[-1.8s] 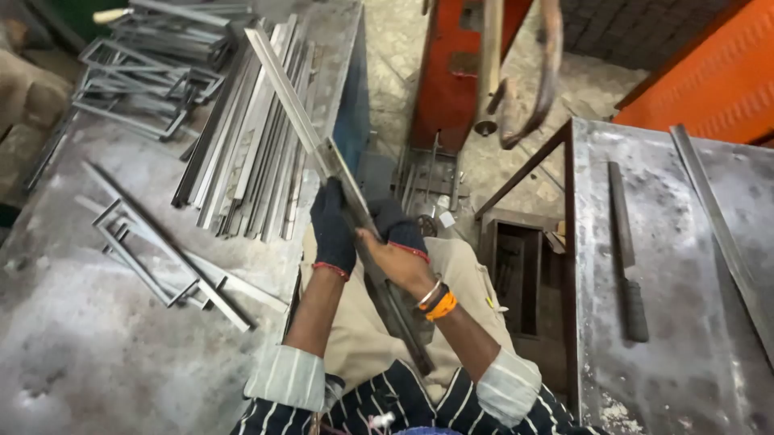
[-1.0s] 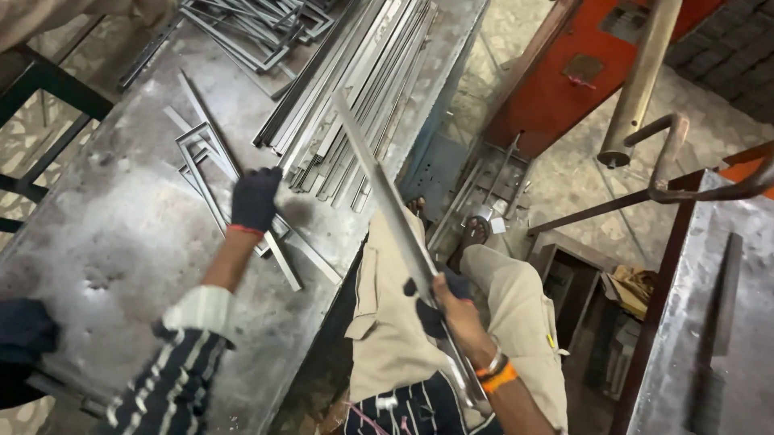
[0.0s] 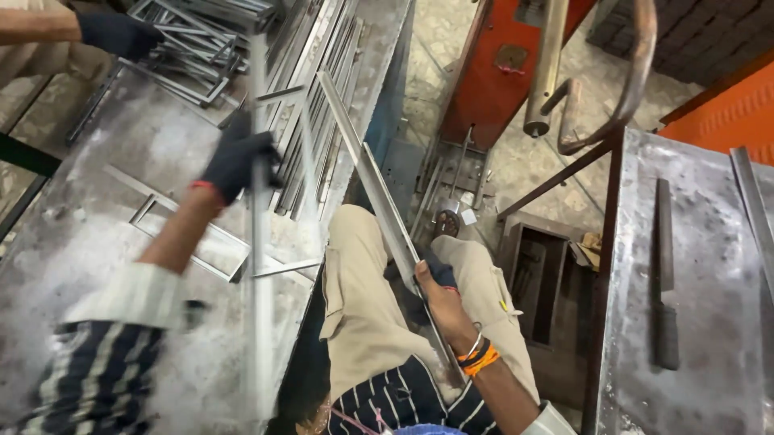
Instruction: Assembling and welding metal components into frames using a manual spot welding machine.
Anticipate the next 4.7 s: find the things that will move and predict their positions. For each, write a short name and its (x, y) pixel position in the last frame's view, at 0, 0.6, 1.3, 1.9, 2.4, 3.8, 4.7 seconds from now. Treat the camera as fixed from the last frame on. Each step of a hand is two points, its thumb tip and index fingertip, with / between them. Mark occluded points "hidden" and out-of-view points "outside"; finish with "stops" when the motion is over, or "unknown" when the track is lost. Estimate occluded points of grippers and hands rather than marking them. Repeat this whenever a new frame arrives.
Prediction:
flat metal gauge plate with rod: (389, 215) (470, 214) (552, 238) (579, 237) (577, 225) (613, 131) hidden
long metal angle strip: (389, 230) (470, 221) (554, 234) (583, 232) (583, 211) (616, 109) (576, 206)
rectangular metal frame with rail: (284, 181) (427, 183) (525, 192) (558, 194) (562, 171) (590, 70) (551, 169)
left hand: (269, 135)/(263, 113) (411, 145)/(394, 99) (502, 204)/(482, 146) (533, 205)/(522, 140) (540, 183)/(531, 122) (559, 93)/(558, 93) (520, 199)/(525, 182)
right hand: (420, 261)/(401, 273) (485, 264)/(476, 240) (553, 294)/(524, 305) (569, 298)/(537, 294) (567, 278)/(542, 260) (617, 147)/(585, 163) (553, 269)/(536, 253)

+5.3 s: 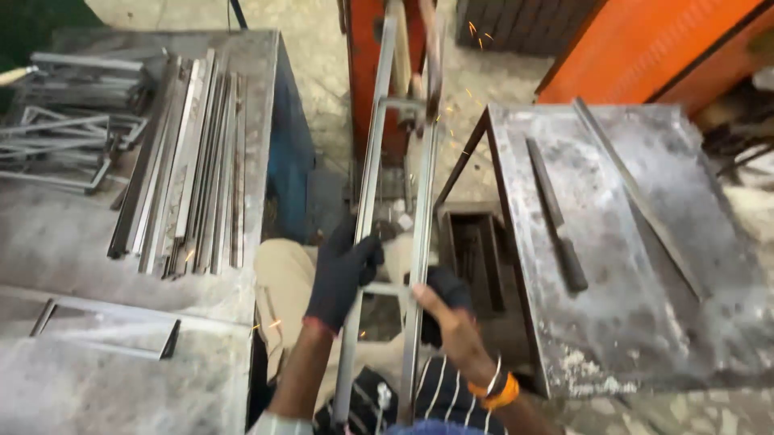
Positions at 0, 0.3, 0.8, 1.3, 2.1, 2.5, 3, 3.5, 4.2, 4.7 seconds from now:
flat metal gauge plate with rod: hidden (377, 179) (322, 213) (336, 227) (311, 221) (323, 236) (321, 241) (324, 227) (332, 124) (339, 155)
long metal angle strip: (422, 217) (370, 191) (300, 195) (192, 279) (64, 414) stops
rectangular metal frame with rail: (394, 196) (343, 172) (255, 176) (160, 285) outside stops
long metal angle strip: hidden hidden hidden hidden hidden (225, 177) (226, 192) (256, 152) (315, 109) (334, 180)
left hand: (373, 239)/(375, 222) (331, 214)/(328, 200) (264, 210)/(245, 197) (164, 323)/(155, 310) (212, 289)/(203, 277) (245, 250)/(227, 237) (244, 291)/(227, 283) (285, 199)/(293, 205) (356, 254)/(340, 234) (298, 198)/(295, 175)
right hand: (420, 286)/(406, 273) (362, 227)/(372, 235) (342, 260)/(359, 275) (345, 259)/(341, 249) (324, 264)/(317, 246) (336, 271)/(330, 264) (332, 276)/(323, 264) (332, 242)/(331, 234) (336, 178)/(330, 162) (353, 212)/(349, 201)

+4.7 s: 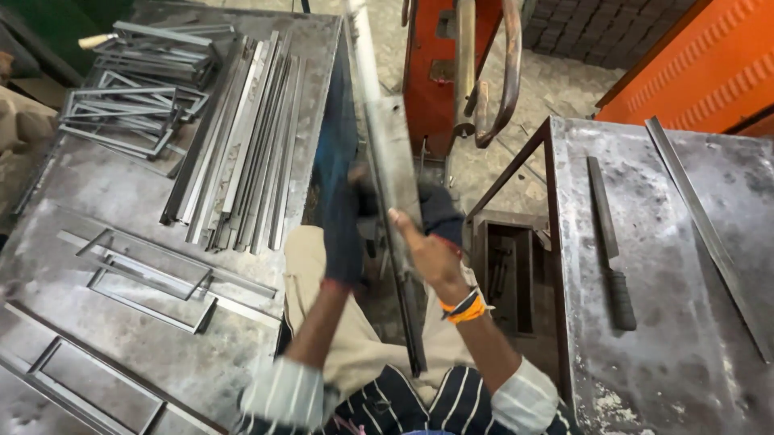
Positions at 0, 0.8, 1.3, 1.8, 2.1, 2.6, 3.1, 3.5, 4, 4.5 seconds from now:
flat metal gauge plate with rod: (395, 163) (308, 205) (277, 231) (347, 219) (351, 211) (330, 218) (365, 207) (418, 209) (495, 225) (503, 197)
long metal angle strip: (386, 187) (300, 213) (275, 251) (350, 240) (353, 232) (333, 241) (367, 231) (414, 227) (487, 237) (495, 196)
rectangular metal frame with rail: (145, 262) (145, 262) (145, 262) (124, 253) (123, 253) (90, 188) (314, 194) (384, 209) (483, 225) (505, 162)
left hand: (351, 202)/(350, 178) (266, 163)/(294, 168) (224, 205)/(256, 209) (159, 245)/(163, 244) (158, 245)/(163, 249) (83, 171)/(51, 153) (293, 160)/(279, 126) (353, 163)/(358, 157) (442, 216)/(419, 164) (454, 173)/(438, 123)
right hand: (402, 223)/(397, 210) (351, 255)/(331, 257) (333, 262)/(317, 287) (385, 252)/(378, 269) (388, 248)/(373, 269) (373, 258)/(367, 271) (394, 273)/(389, 270) (437, 266)/(422, 270) (498, 299)/(467, 295) (503, 250)/(477, 262)

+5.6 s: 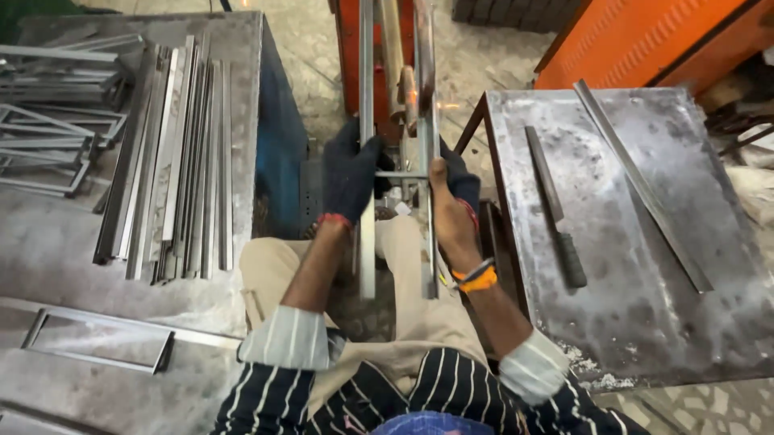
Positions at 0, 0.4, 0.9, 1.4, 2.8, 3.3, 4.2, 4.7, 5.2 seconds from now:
flat metal gauge plate with rod: (435, 127) (431, 101) (429, 114) (423, 232) (265, 316) (271, 258) (336, 271) (346, 265) (343, 265)
long metal angle strip: (428, 121) (423, 94) (419, 109) (413, 227) (115, 360) outside stops
rectangular metal frame with rail: (397, 91) (391, 65) (390, 80) (383, 198) (73, 380) outside stops
long metal angle strip: hidden hidden hidden hidden hidden hidden (218, 198) (200, 177) (242, 221)
left hand: (377, 137)/(380, 124) (372, 105)/(378, 94) (371, 120)/(374, 118) (361, 257)/(357, 228) (114, 400)/(112, 402) (140, 368)/(138, 370) (238, 303)/(232, 302) (189, 268)/(187, 259) (247, 256)/(262, 251)
right hand: (438, 167)/(430, 184) (427, 120)/(420, 123) (436, 137)/(423, 151) (421, 294)/(406, 280) (282, 329)/(292, 346) (288, 306)/(277, 279) (343, 302)/(343, 289) (353, 295)/(352, 293) (351, 295)/(351, 292)

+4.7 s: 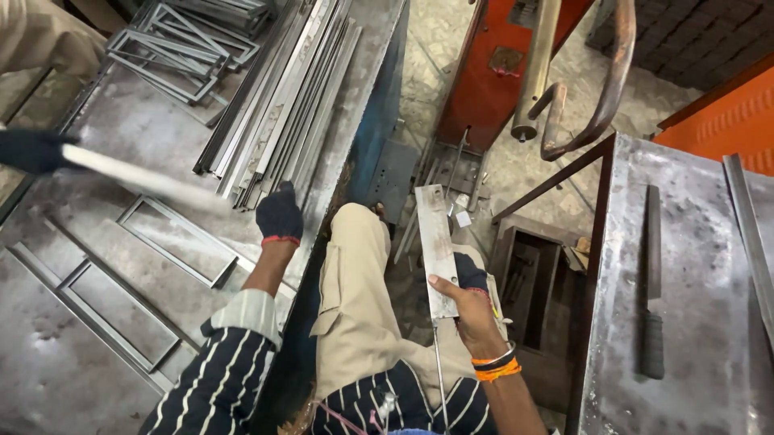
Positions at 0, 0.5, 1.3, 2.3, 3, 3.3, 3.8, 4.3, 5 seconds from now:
flat metal gauge plate with rod: (437, 250) (433, 248) (456, 150) (342, 221) (375, 210) (382, 206) (377, 211) (395, 212) (503, 226)
long metal angle strip: (324, 115) (352, 170) (444, 115) (340, 236) (378, 234) (385, 232) (379, 232) (394, 236) (487, 246)
rectangular metal frame with rail: hidden (181, 215) (181, 215) (181, 215) (170, 203) (175, 223) (173, 173) (344, 162) (490, 235)
left hand: (286, 195)/(286, 186) (347, 205)/(360, 205) (439, 243)/(438, 236) (314, 189)/(338, 201) (201, 195)/(204, 189) (210, 209)/(213, 210) (172, 170)/(166, 163) (319, 131)/(303, 95) (443, 162)/(439, 130)
right hand: (435, 281)/(431, 278) (433, 280)/(430, 277) (450, 205)/(443, 187) (378, 264)/(362, 279) (408, 247)/(398, 263) (415, 244)/(404, 263) (412, 251)/(399, 262) (423, 268)/(410, 284) (513, 293)/(487, 305)

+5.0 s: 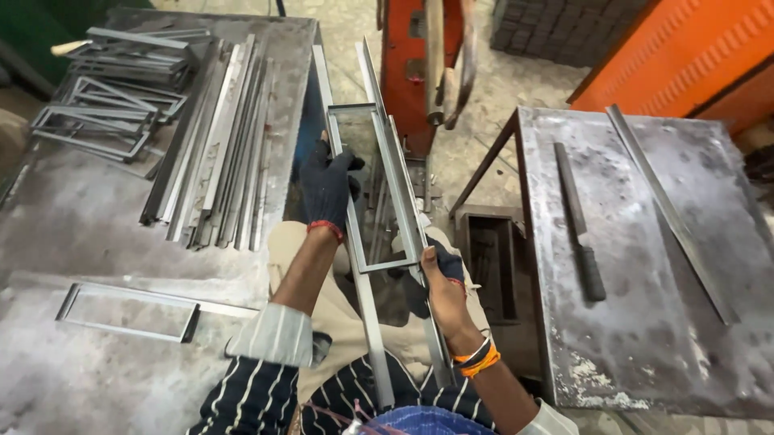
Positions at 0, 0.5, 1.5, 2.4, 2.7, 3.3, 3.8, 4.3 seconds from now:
flat metal gauge plate with rod: (409, 193) (462, 212) (467, 170) (469, 111) (474, 105) (474, 154) (463, 221) (452, 237)
long metal angle strip: (405, 217) (454, 217) (459, 169) (460, 105) (465, 104) (466, 158) (456, 207) (449, 218)
rectangular metal frame with rail: (373, 187) (440, 182) (447, 122) (447, 66) (453, 61) (460, 112) (449, 172) (433, 182)
left hand: (347, 153)/(338, 128) (411, 195)/(413, 166) (415, 169)/(426, 172) (420, 107)/(424, 92) (427, 96)/(430, 83) (420, 162)/(423, 159) (408, 225)/(413, 202) (398, 240)/(403, 229)
right hand: (430, 247)/(415, 266) (465, 273)/(456, 293) (469, 221)/(449, 227) (471, 128)/(456, 165) (474, 121)/(453, 156) (471, 187)/(464, 177) (457, 265)/(444, 257) (442, 286)/(426, 280)

